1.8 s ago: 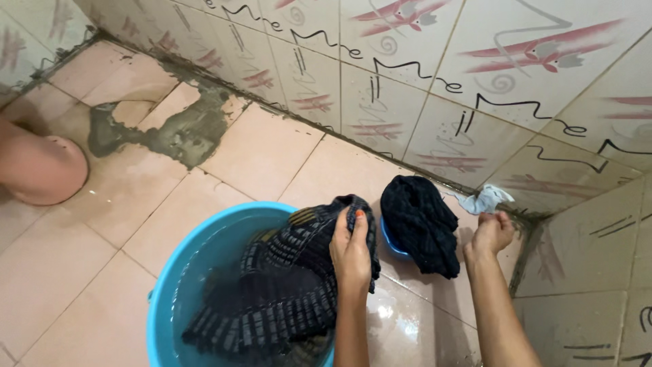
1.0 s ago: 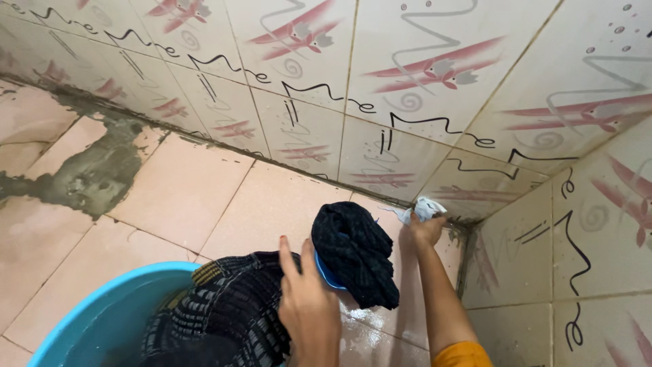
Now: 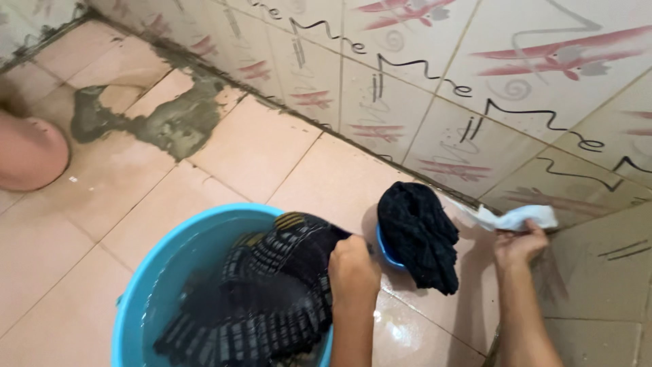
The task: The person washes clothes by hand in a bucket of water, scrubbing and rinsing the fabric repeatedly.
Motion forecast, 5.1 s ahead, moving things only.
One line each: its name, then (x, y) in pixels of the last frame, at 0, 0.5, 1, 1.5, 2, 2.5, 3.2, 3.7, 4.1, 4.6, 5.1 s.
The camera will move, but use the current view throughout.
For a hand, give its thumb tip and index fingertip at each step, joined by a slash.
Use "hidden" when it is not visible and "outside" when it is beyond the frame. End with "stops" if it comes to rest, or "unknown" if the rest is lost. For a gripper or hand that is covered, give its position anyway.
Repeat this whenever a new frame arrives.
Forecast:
dark patterned garment: (270, 291) (238, 308) (239, 319) (233, 326) (238, 315) (234, 315) (240, 314) (271, 292) (276, 285) (268, 274) (259, 277)
blue soap bar in white wrapper: (520, 217) (413, 199) (248, 276) (253, 272) (280, 240) (248, 290) (268, 276) (411, 208) (496, 204) (490, 218) (511, 223)
left hand: (369, 255)/(364, 250) (261, 255)/(277, 240) (259, 265)/(279, 247) (261, 266)/(281, 247) (262, 262)/(285, 246) (258, 260)/(275, 245) (273, 257)/(288, 240) (320, 233)/(323, 222) (337, 231)/(332, 226) (295, 237)/(302, 223) (290, 229)/(297, 219)
right hand: (530, 218)/(526, 211) (435, 176)/(406, 163) (259, 303)/(250, 269) (260, 295)/(251, 260) (289, 260)/(279, 230) (266, 317)/(239, 306) (285, 303)/(263, 282) (413, 195)/(405, 192) (483, 203)/(496, 210) (484, 210)/(497, 209) (488, 213)/(519, 220)

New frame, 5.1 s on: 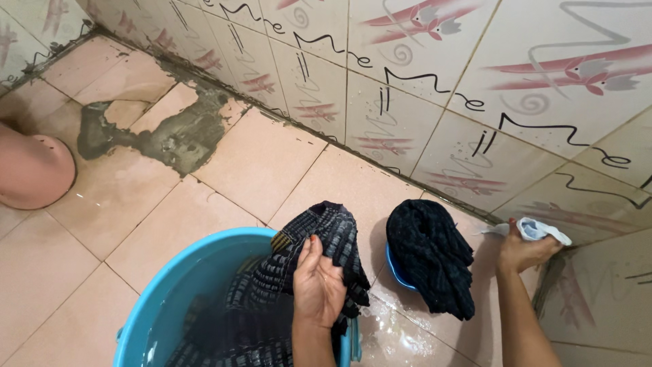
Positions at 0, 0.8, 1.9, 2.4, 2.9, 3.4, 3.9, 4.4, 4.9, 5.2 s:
dark patterned garment: (280, 291) (273, 293) (222, 356) outside outside outside (184, 366) (205, 364) (217, 365) (231, 351)
blue soap bar in white wrapper: (537, 230) (503, 227) (510, 264) hidden hidden hidden hidden hidden hidden hidden
left hand: (312, 239)/(318, 228) (307, 250)/(316, 224) (123, 354)/(139, 322) outside/(117, 351) outside/(131, 351) outside/(120, 353) (108, 344)/(155, 336) (130, 339)/(152, 321) (158, 319)/(175, 301) (153, 332)/(178, 323)
right hand: (511, 219)/(546, 228) (484, 230)/(517, 233) (289, 228)/(278, 231) (144, 314)/(139, 320) outside (85, 365)/(90, 341) (117, 330)/(140, 346) (99, 352)/(117, 359) (105, 337)/(137, 343) outside

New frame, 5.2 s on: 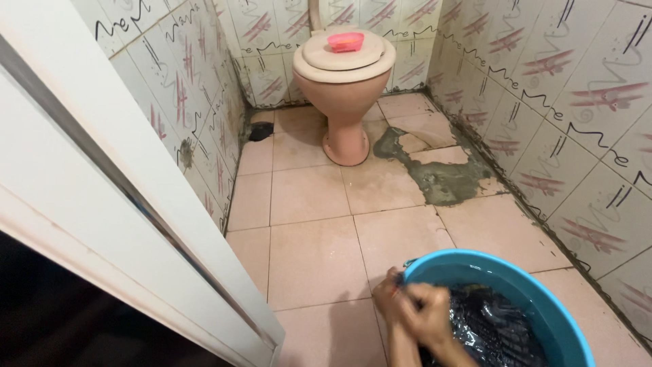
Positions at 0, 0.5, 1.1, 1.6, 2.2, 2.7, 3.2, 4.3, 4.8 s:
dark patterned garment: (464, 326) (439, 324) (439, 316) (435, 313) (430, 316) stops
left hand: (393, 271)/(405, 280) (419, 269)/(426, 281) (422, 258)/(432, 264) (411, 259)/(416, 257) (397, 255)/(402, 256) (403, 258)/(409, 260) (403, 258)/(408, 260) (394, 259)/(403, 257) (398, 258)/(410, 260)
right hand: (399, 283)/(406, 300) (432, 259)/(428, 275) (437, 259)/(430, 267) (425, 280)/(425, 270) (421, 288)/(414, 269) (415, 282)/(411, 272) (416, 276)/(410, 270) (415, 286)/(408, 269) (423, 260)/(411, 272)

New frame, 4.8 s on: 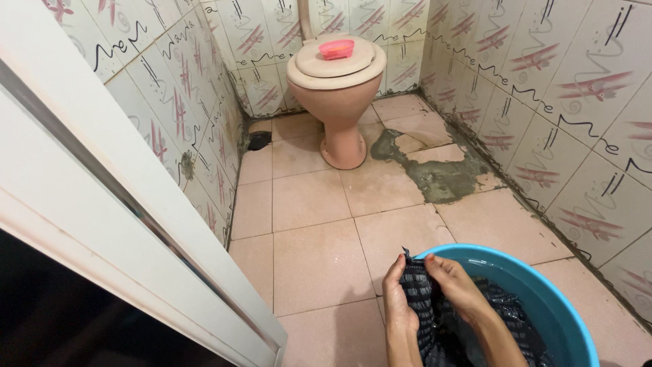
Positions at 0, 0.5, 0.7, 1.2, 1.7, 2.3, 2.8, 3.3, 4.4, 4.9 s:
dark patterned garment: (433, 311) (434, 310) (434, 311) (438, 316) (443, 318) (468, 320) (465, 324) (463, 331) (455, 315) (451, 312)
left hand: (398, 256)/(411, 257) (409, 253)/(412, 257) (416, 256)/(417, 261) (397, 263)/(417, 279) (419, 274)/(431, 275) (417, 278)/(427, 283) (397, 269)/(404, 287) (430, 268)/(438, 288) (436, 261)/(443, 261) (431, 257)/(434, 258)
right hand: (424, 257)/(413, 270) (418, 273)/(413, 265) (422, 272)/(416, 262) (420, 260)/(427, 270) (429, 252)/(433, 272) (422, 264)/(429, 284) (386, 305)/(410, 311) (436, 257)/(440, 280) (458, 250)/(451, 252) (455, 256)/(454, 252)

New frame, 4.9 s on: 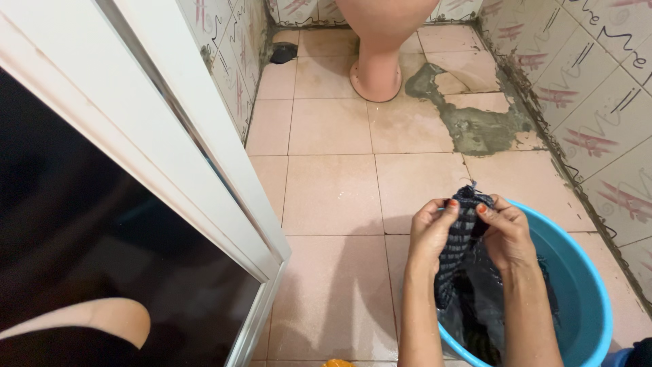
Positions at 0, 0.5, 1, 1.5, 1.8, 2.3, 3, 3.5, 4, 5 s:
dark patterned garment: (464, 260) (466, 256) (472, 267) (471, 281) (470, 278) (468, 276) (469, 269) (465, 266) (465, 278) (479, 276)
left hand: (456, 203)/(460, 204) (470, 214)/(467, 206) (460, 209)/(465, 213) (437, 213)/(447, 226) (448, 218)/(452, 237) (449, 216)/(452, 233) (434, 194)/(442, 223) (440, 199)/(442, 229) (452, 212)/(457, 225) (481, 223)/(469, 246)
right hand: (483, 207)/(482, 203) (494, 201)/(493, 197) (476, 206)/(471, 211) (445, 217)/(451, 232) (458, 207)/(461, 227) (456, 204)/(459, 222) (492, 197)/(457, 219) (469, 206)/(465, 208) (457, 206)/(461, 225) (499, 198)/(494, 216)

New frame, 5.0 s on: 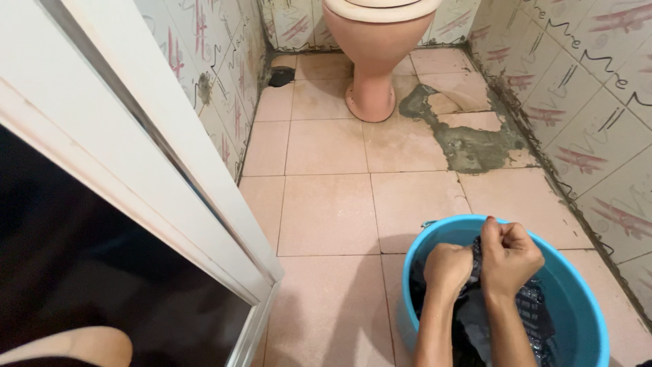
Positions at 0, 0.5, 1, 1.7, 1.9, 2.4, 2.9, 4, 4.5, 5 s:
dark patterned garment: (477, 296) (479, 301) (474, 293) (471, 298) (475, 299) (476, 305) (468, 285) (481, 304) (468, 295) (448, 292)
left hand: (476, 242)/(466, 265) (418, 228)/(425, 246) (469, 238)/(469, 255) (463, 246)/(464, 252) (472, 246)/(468, 260) (452, 240)/(452, 255) (451, 226)/(455, 233) (434, 231)/(450, 232) (461, 238)/(467, 221) (407, 219)/(411, 208)
right hand: (492, 217)/(488, 236) (423, 246)/(428, 257) (491, 219)/(488, 235) (496, 223)/(491, 243) (499, 225)/(494, 247) (459, 242)/(461, 259) (486, 220)/(481, 223) (437, 230)/(428, 214) (464, 214)/(476, 187) (461, 227)/(441, 222)

